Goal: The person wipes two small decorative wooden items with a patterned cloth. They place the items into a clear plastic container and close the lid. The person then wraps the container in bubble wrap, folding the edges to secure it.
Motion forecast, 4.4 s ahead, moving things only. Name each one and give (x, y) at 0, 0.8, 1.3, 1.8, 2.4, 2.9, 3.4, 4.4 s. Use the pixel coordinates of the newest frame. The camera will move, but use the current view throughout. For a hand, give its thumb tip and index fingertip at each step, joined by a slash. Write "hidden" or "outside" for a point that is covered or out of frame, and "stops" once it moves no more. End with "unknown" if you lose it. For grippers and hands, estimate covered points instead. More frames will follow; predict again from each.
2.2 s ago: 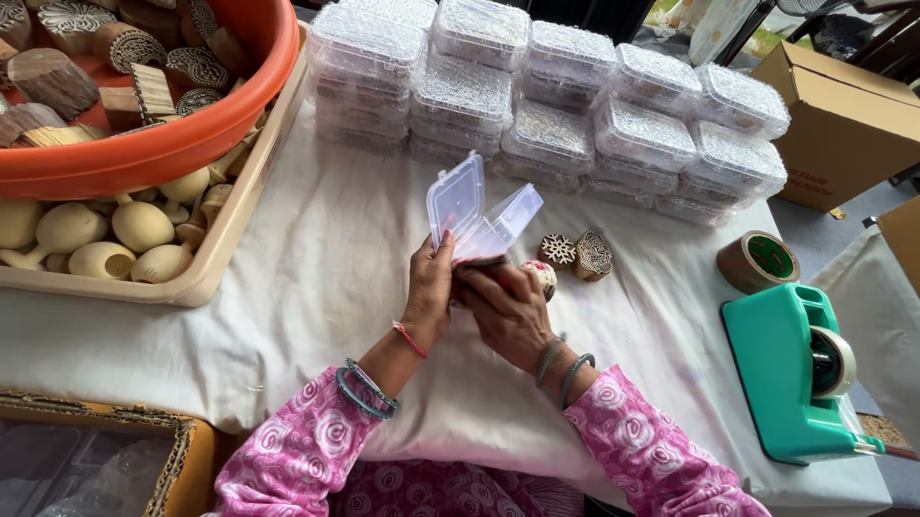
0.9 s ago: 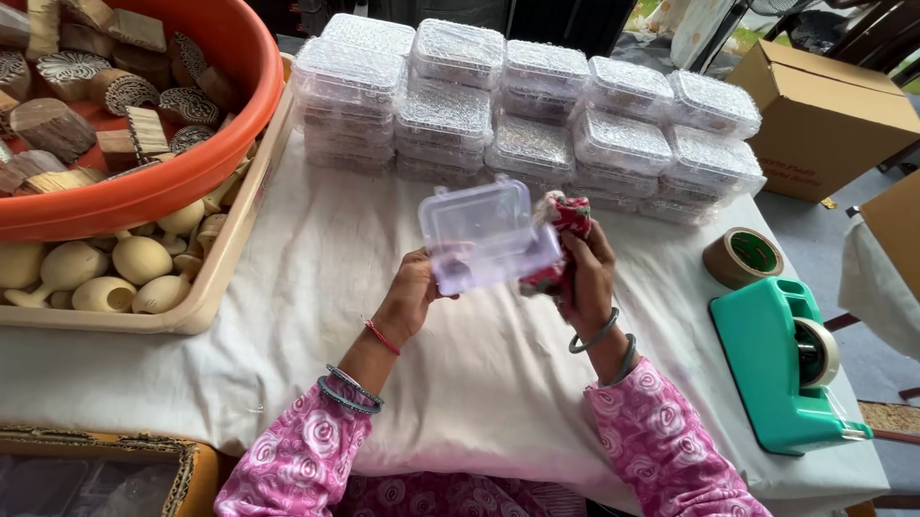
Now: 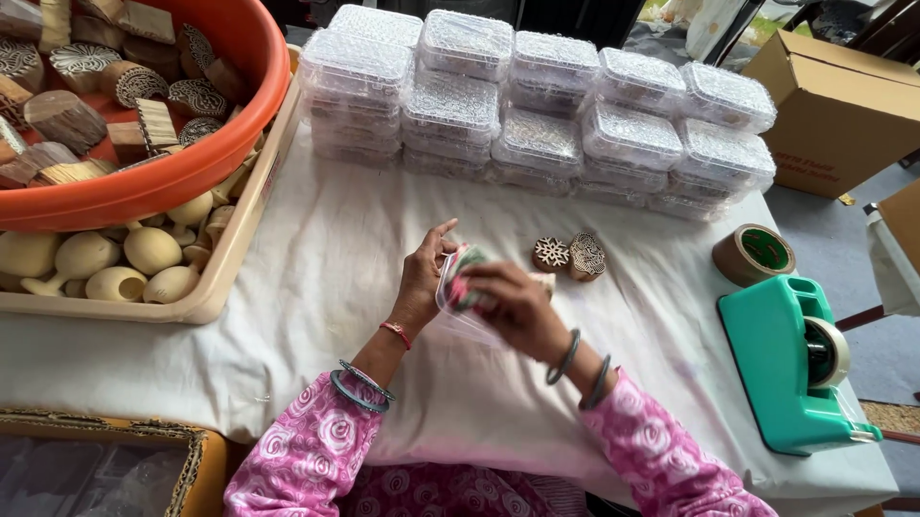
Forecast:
clear plastic hinged container: (463, 299) (476, 303) (485, 282) (483, 238) (489, 254) stops
red patterned cloth: (469, 284) (505, 272) (641, 354) (693, 356) stops
round wooden snowflake stamp: (549, 254) (549, 254) (549, 254) (549, 254) (549, 254) (549, 254) (544, 254) (464, 273)
left hand: (471, 267)/(455, 219) (470, 267)/(463, 215) (454, 257)/(454, 257) (465, 254)/(434, 214) (483, 301)/(446, 238) (481, 301)/(444, 234) (482, 310)/(447, 235) (481, 309)/(445, 236)
right hand: (476, 307)/(463, 286) (503, 270)/(500, 246) (635, 328)/(644, 288) (528, 211)/(528, 221) (584, 225)/(584, 207) (562, 275)/(556, 230) (545, 276)/(541, 231) (555, 254)/(555, 237)

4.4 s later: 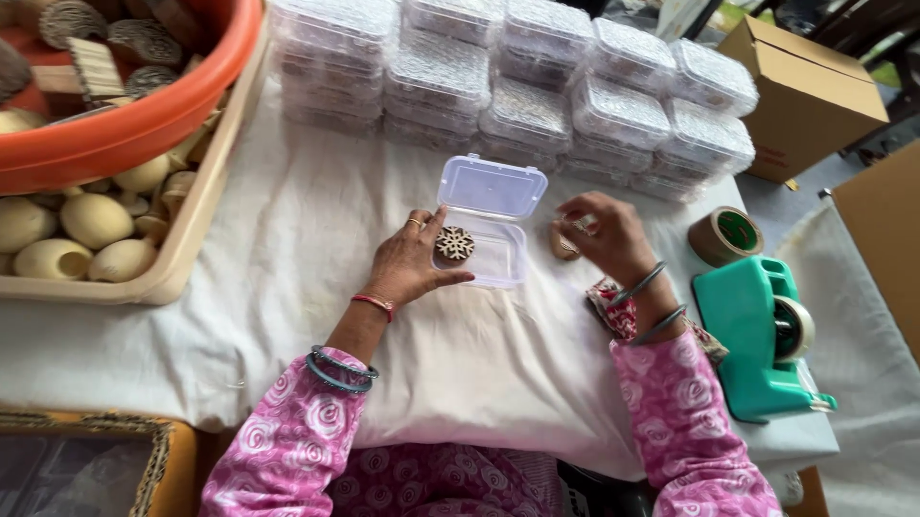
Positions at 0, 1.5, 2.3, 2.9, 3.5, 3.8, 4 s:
clear plastic hinged container: (486, 227) (487, 227) (485, 245) (489, 241) (494, 240) (520, 259) (523, 255)
oval carved wooden stamp: (571, 237) (503, 246) stops
left hand: (474, 283)/(440, 205) (477, 288)/(443, 209) (458, 257)/(456, 233) (459, 285)/(461, 231) (456, 280)/(460, 226) (463, 288)/(467, 241) (453, 282)/(451, 238)
right hand: (555, 230)/(554, 214) (533, 229)/(533, 220) (537, 252)/(523, 245) (523, 256)/(519, 239) (516, 263)/(519, 239) (542, 344)/(544, 305) (783, 496)/(785, 463)

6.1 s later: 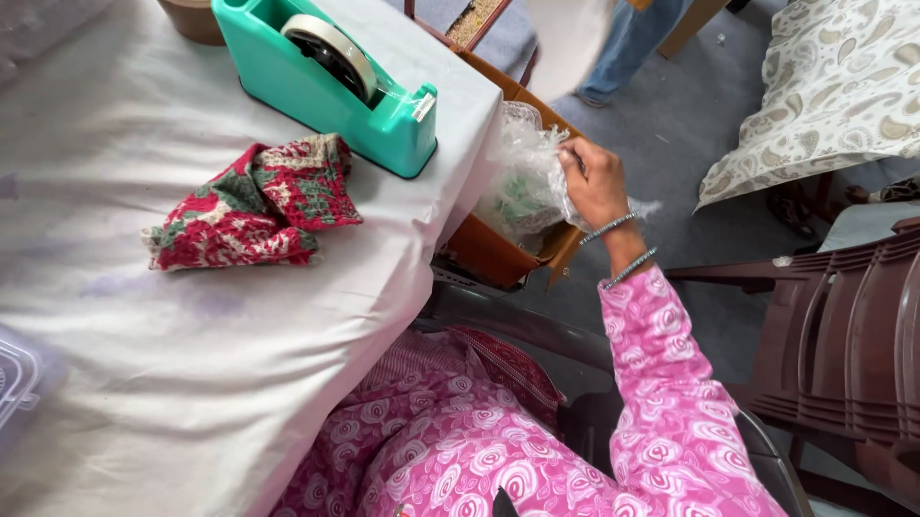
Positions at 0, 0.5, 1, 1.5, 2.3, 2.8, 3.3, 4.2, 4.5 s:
clear bubble wrap sheet: (535, 172) (543, 222) (520, 277) (466, 327) (240, 490) (374, 491) outside outside outside
right hand: (562, 154)/(560, 150) (550, 198)/(547, 185) (494, 187)/(497, 157) (483, 171)/(480, 161) (452, 299)/(435, 241) (563, 139)/(568, 147) (482, 166)/(486, 154) outside outside

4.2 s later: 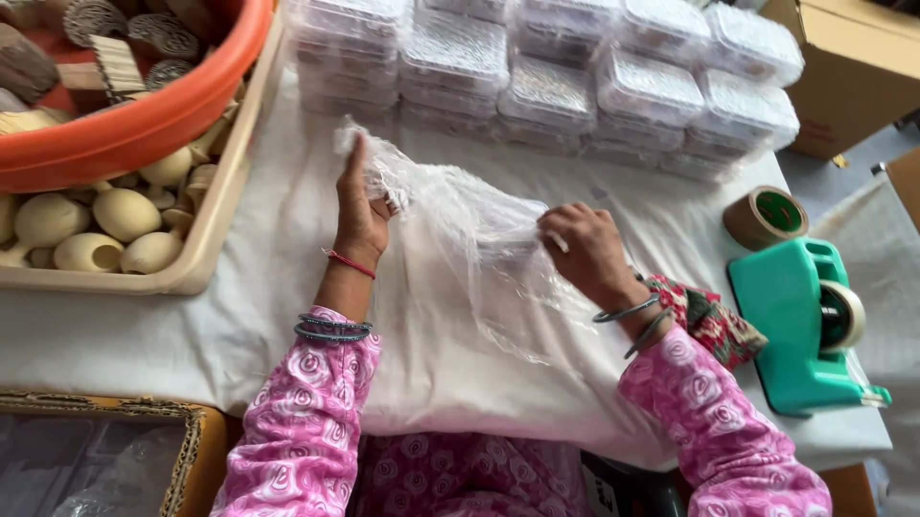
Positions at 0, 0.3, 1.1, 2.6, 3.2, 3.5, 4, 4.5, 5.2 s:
clear bubble wrap sheet: (474, 244) (512, 254) (479, 262) (528, 276) (449, 258) (451, 259) (454, 273) (470, 262) (488, 243)
left hand: (359, 142)/(378, 142) (395, 172)/(395, 159) (344, 175)/(339, 166) (439, 185)/(436, 192) (536, 256)/(532, 190) (513, 218)/(511, 213) (491, 196)/(502, 220) (474, 181)/(473, 208) (498, 196)/(489, 160)
right hand: (538, 243)/(542, 220) (616, 172)/(610, 182) (609, 185)/(608, 193) (653, 169)/(642, 177) (537, 241)/(538, 226) (529, 245)/(537, 218) (529, 245)/(533, 214) (559, 229)/(556, 225) (596, 205)/(597, 201)

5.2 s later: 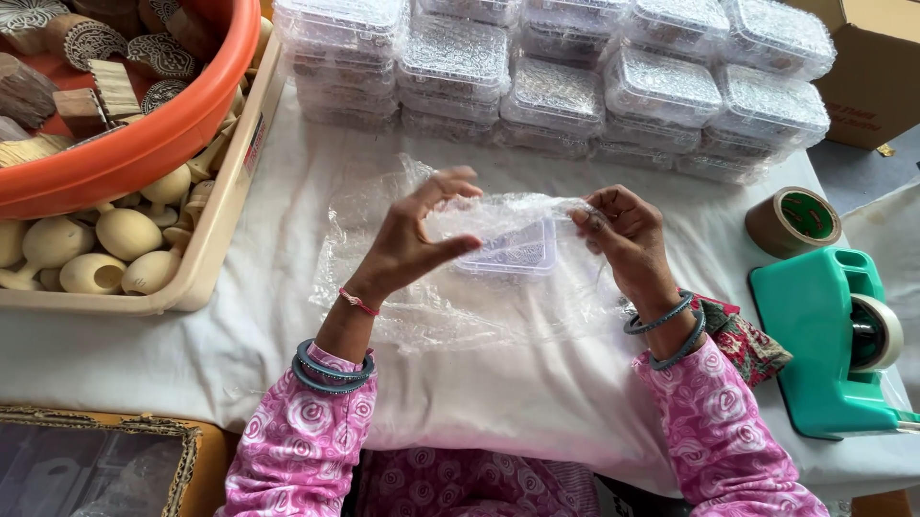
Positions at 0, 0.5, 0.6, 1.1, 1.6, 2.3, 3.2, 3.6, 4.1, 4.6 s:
clear bubble wrap sheet: (467, 258) (445, 225) (464, 209) (537, 170) (432, 164) (488, 200) (481, 251) (463, 258) (450, 248) (442, 236)
left hand: (467, 213)/(460, 175) (349, 147)/(359, 167) (352, 151)/(345, 178) (381, 173)/(392, 179) (314, 164)/(330, 166) (327, 159)/(329, 141) (411, 276)/(416, 277) (372, 283)/(366, 287) (486, 397)/(473, 356) (447, 319)/(439, 321)
right hand: (581, 215)/(583, 210) (566, 249)/(575, 243) (614, 187)/(614, 185) (674, 45)/(709, 74) (485, 268)/(478, 206) (634, 233)/(628, 226) (612, 230)/(608, 242) (586, 259)/(579, 251) (575, 274)/(569, 264) (545, 315)/(529, 263)

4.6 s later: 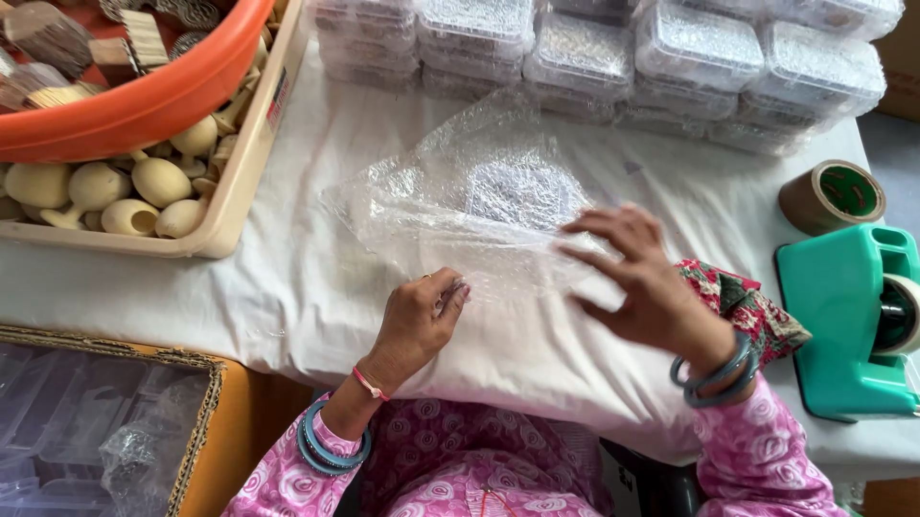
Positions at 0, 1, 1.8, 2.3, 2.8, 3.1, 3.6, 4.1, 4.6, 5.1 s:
clear bubble wrap sheet: (467, 208) (491, 209) (488, 207) (505, 211) (499, 220) (497, 207) (548, 123) (474, 162) (551, 177) (544, 245)
left hand: (468, 291)/(459, 293) (476, 274)/(469, 281) (321, 210)/(320, 216) (346, 222)/(353, 216) (457, 325)/(432, 302) (439, 313)/(426, 316) (369, 423)/(360, 418) (264, 466)/(143, 383) (452, 196)/(404, 113) (421, 130)/(423, 148)
right hand: (566, 294)/(554, 240) (490, 302)/(492, 297) (516, 296)/(513, 288) (575, 296)/(580, 285) (498, 344)/(485, 304) (502, 271)/(501, 267) (649, 83)/(654, 96) (560, 125)/(568, 136) (657, 140)/(646, 152) (738, 89)/(720, 121)

